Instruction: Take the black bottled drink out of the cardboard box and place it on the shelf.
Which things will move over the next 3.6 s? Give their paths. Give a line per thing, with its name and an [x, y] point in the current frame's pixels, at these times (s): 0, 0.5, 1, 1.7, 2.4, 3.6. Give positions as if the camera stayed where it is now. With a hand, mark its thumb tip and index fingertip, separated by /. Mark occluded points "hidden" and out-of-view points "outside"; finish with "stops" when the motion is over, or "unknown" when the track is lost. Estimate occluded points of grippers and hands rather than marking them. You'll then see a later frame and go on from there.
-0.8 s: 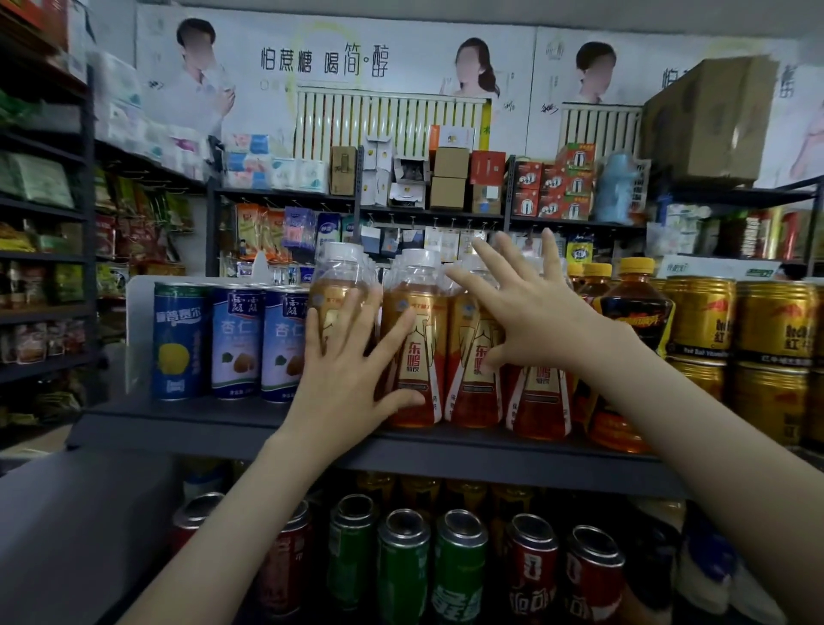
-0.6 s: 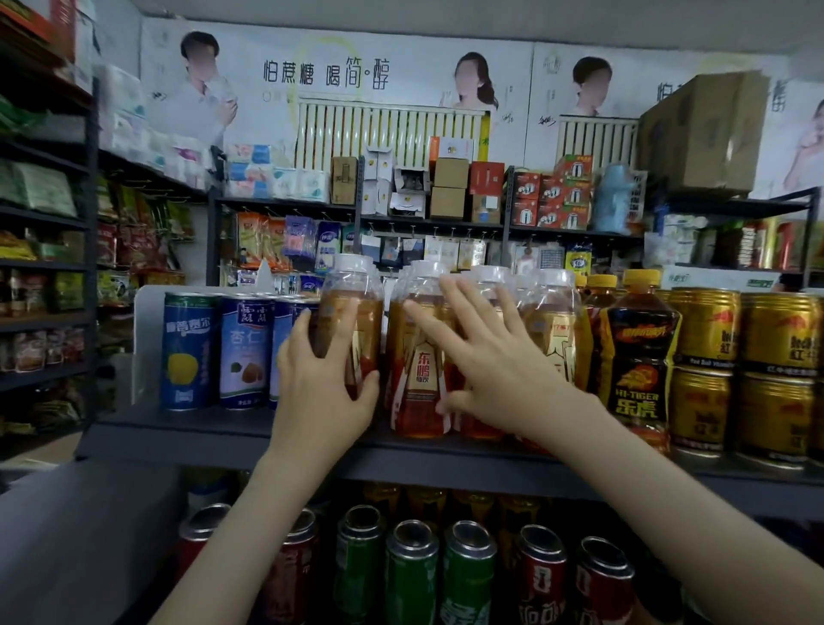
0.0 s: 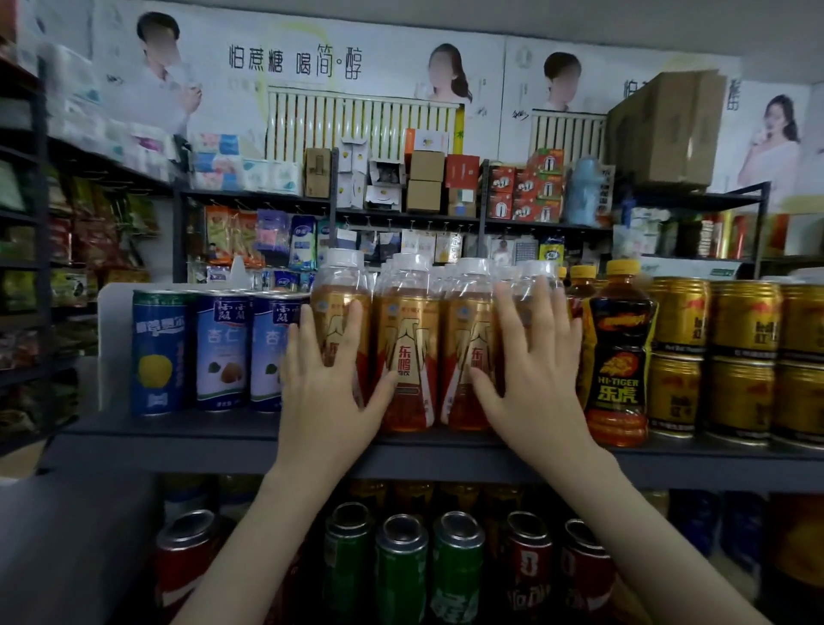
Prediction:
left hand: [397, 368]/[351, 297] [496, 387]/[475, 310] [667, 388]/[651, 311] [734, 398]/[716, 326] [722, 408]/[716, 327] [767, 409]/[725, 334]
right hand: [470, 367]/[501, 281] [525, 379]/[560, 300] [742, 403]/[774, 333] [718, 421]/[759, 344] [772, 420]/[812, 342] outside

